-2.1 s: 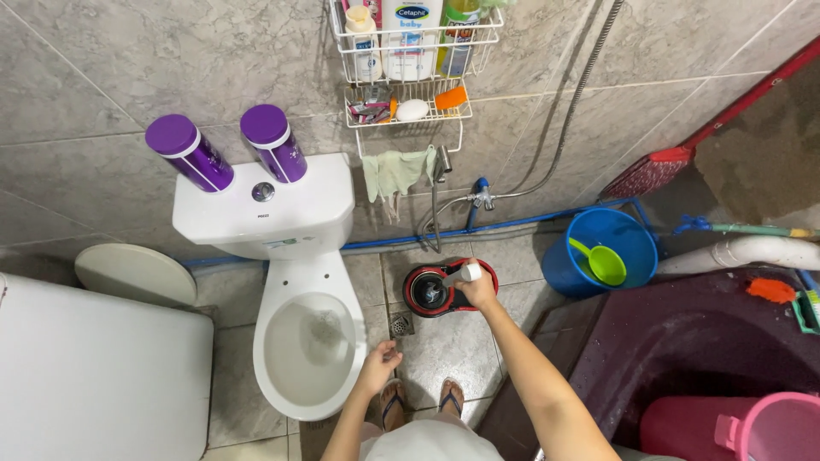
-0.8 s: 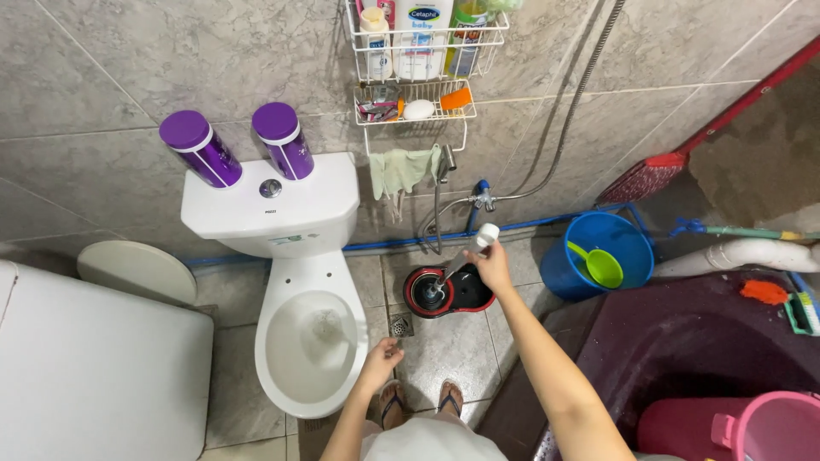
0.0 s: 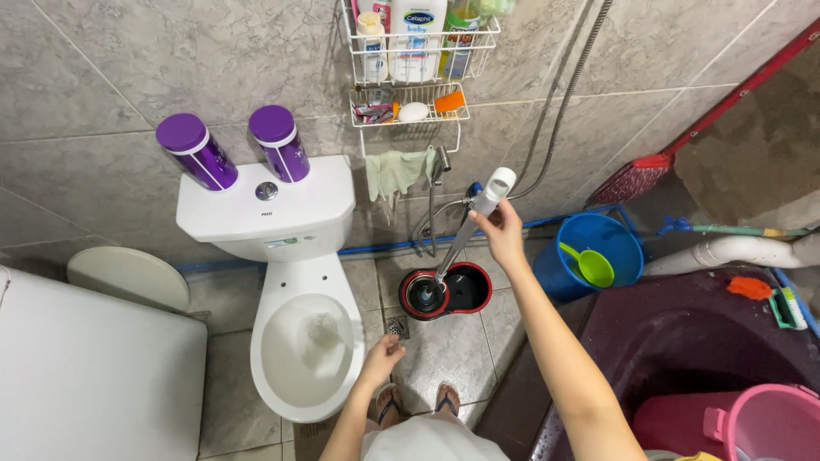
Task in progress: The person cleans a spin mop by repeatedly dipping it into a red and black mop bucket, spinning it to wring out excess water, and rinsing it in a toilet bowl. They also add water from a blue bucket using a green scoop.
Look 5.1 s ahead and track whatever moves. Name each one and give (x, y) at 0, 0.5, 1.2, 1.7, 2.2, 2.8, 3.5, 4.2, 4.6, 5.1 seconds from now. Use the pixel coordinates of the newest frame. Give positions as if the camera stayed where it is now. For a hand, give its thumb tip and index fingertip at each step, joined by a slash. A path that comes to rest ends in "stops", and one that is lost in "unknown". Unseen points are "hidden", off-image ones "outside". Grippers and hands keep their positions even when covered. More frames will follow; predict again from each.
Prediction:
spin mop with white and steel handle: (461, 242) (461, 238) (477, 196) (421, 200) (365, 235) (402, 260) (379, 276) (367, 261) (337, 265) (192, 391)
red and black mop bucket: (447, 291) (447, 291) (447, 291) (447, 291) (447, 291) (447, 291) (448, 291) (452, 299) (457, 294) (428, 319)
left hand: (404, 347)/(400, 337) (405, 347)/(400, 336) (453, 287)/(434, 254) (435, 256)/(424, 261) (422, 256)/(421, 254) (405, 262)/(404, 256) (372, 281)/(370, 273) (376, 260)/(374, 257) (356, 262)/(353, 256) (253, 354)/(250, 347)
right hand: (471, 213)/(479, 201) (471, 207)/(478, 195) (507, 110)/(528, 96) (553, 158)/(575, 124) (502, 314)/(501, 313) (467, 305)/(463, 314) (445, 304)/(445, 304) (461, 313)/(462, 311) (477, 302)/(478, 303) (447, 302)/(445, 298)

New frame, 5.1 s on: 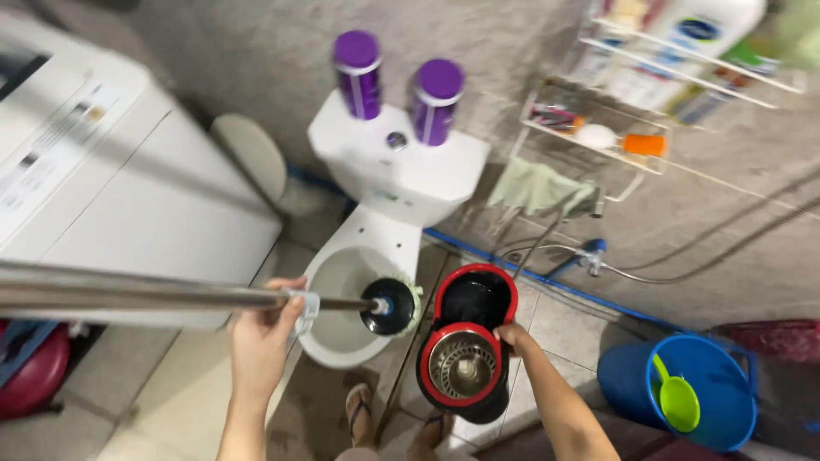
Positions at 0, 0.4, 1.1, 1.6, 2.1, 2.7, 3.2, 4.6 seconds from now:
spin mop with white and steel handle: (231, 298) (79, 280) (63, 274) (55, 295) (48, 300) (60, 295) (82, 257) (574, 256)
red and black mop bucket: (469, 341) (420, 343) (394, 335) (379, 325) (370, 310) (367, 316) (381, 324) (595, 388)
left hand: (301, 296)/(302, 286) (216, 291)/(218, 283) (177, 288)/(178, 283) (160, 285)/(166, 283) (153, 283)/(166, 279) (166, 289)/(174, 284) (189, 292)/(189, 285) (640, 325)/(622, 316)
right hand: (499, 338)/(499, 332) (442, 325)/(450, 324) (401, 291)/(409, 284) (364, 272)/(372, 270) (322, 286)/(327, 285) (326, 298)/(325, 300) (395, 328)/(425, 316) (604, 410)/(601, 414)

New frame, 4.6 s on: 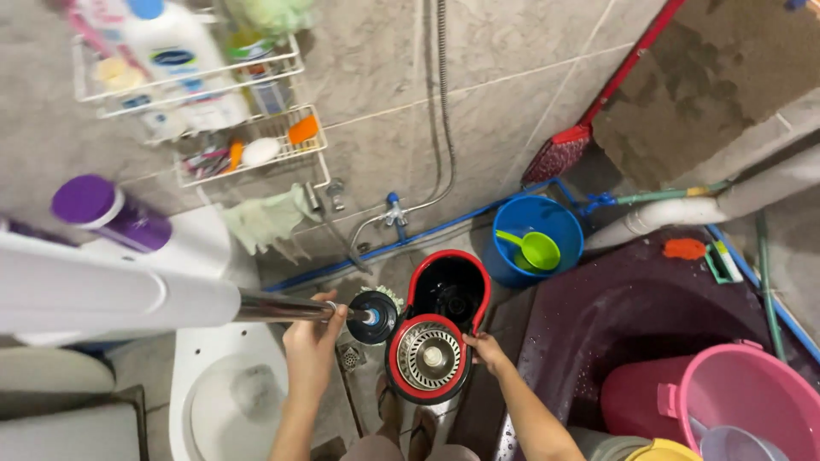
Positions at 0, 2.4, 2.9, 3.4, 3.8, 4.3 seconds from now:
spin mop with white and steel handle: (243, 306) hidden hidden (364, 225) (335, 200) (348, 204)
red and black mop bucket: (439, 328) (441, 265) stops
green water scoop: (537, 250) (519, 245) (514, 230) (527, 209) (506, 235) (513, 233)
right hand: (461, 334)/(464, 337) (508, 258)/(511, 258) (524, 240)/(513, 249) (534, 232)/(530, 242) (509, 252)/(509, 262) (504, 264)/(509, 260)

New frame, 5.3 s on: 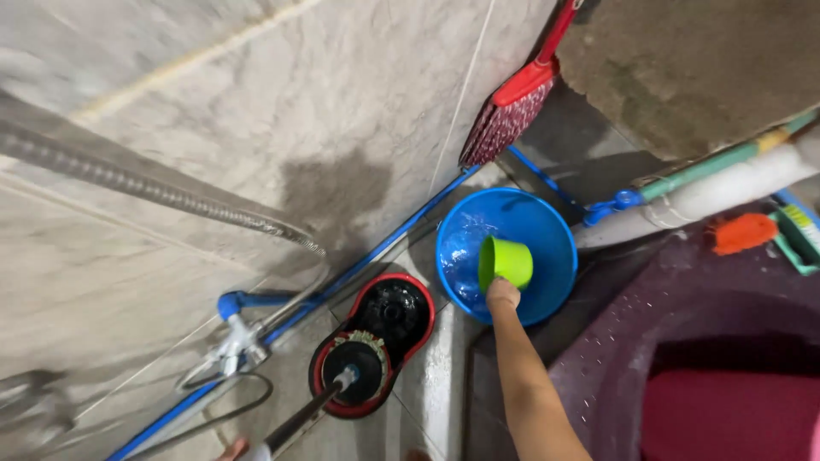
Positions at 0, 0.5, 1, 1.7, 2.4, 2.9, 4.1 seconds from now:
green water scoop: (505, 264) (471, 263) (504, 243) (493, 344) (506, 307) outside outside
right hand: (498, 285)/(498, 288) (479, 272)/(480, 285) (543, 291)/(535, 308) (495, 416)/(512, 408) (509, 382)/(528, 364) unknown

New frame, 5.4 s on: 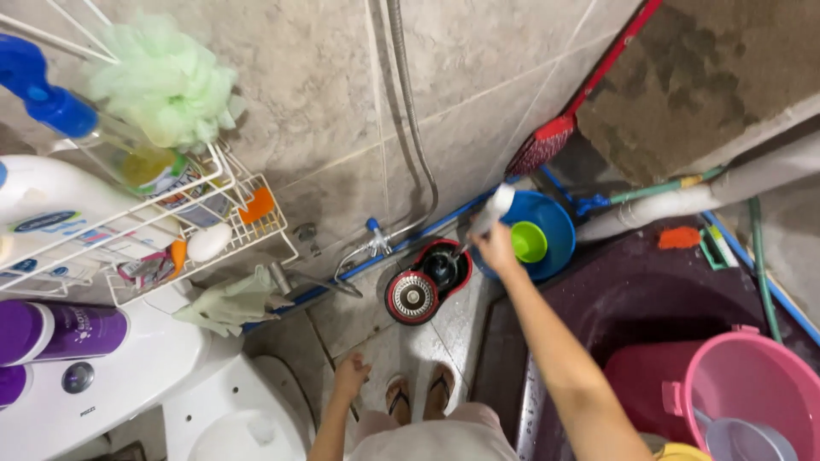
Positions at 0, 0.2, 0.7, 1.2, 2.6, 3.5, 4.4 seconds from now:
spin mop with white and steel handle: (477, 228) (475, 243) (481, 242) (472, 244) (466, 245) (468, 252) (471, 244)
left hand: (370, 364)/(362, 356) (371, 367)/(364, 359) (368, 374)/(360, 360) (373, 375)/(366, 367) (384, 361)/(377, 353) (393, 362)/(388, 352) (394, 354)/(389, 344)
right hand: (469, 235)/(475, 219) (474, 247)/(473, 233) (471, 242)/(478, 240) (473, 246)/(472, 231) (460, 247)/(464, 242) (457, 251)/(464, 245) (466, 239)/(471, 235)

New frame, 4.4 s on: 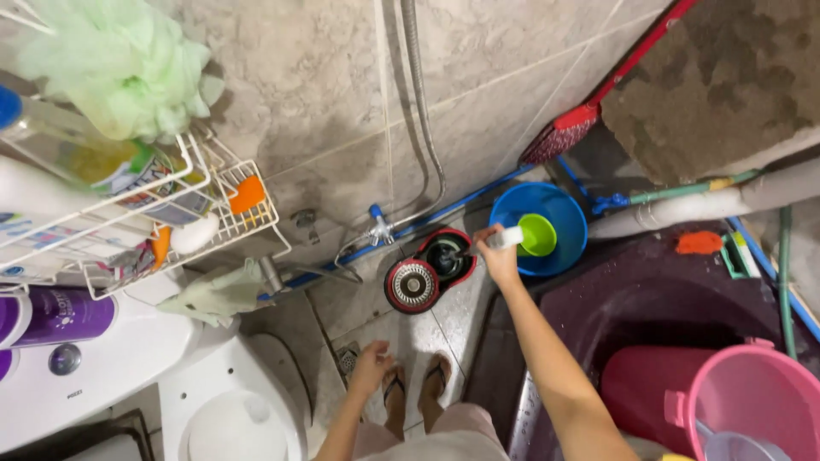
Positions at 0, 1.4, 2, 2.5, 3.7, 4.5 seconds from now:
spin mop with white and steel handle: (480, 247) (484, 241) (473, 250) (472, 271) (471, 247) (478, 255)
left hand: (392, 355)/(388, 343) (401, 353)/(394, 343) (407, 354)/(404, 344) (394, 369)/(390, 359) (402, 349)/(402, 340) (391, 360)/(383, 348)
right hand: (476, 241)/(482, 237) (488, 213)/(494, 214) (472, 242)/(476, 242) (468, 274)/(476, 270) (463, 236)/(471, 240) (472, 244)/(477, 238)

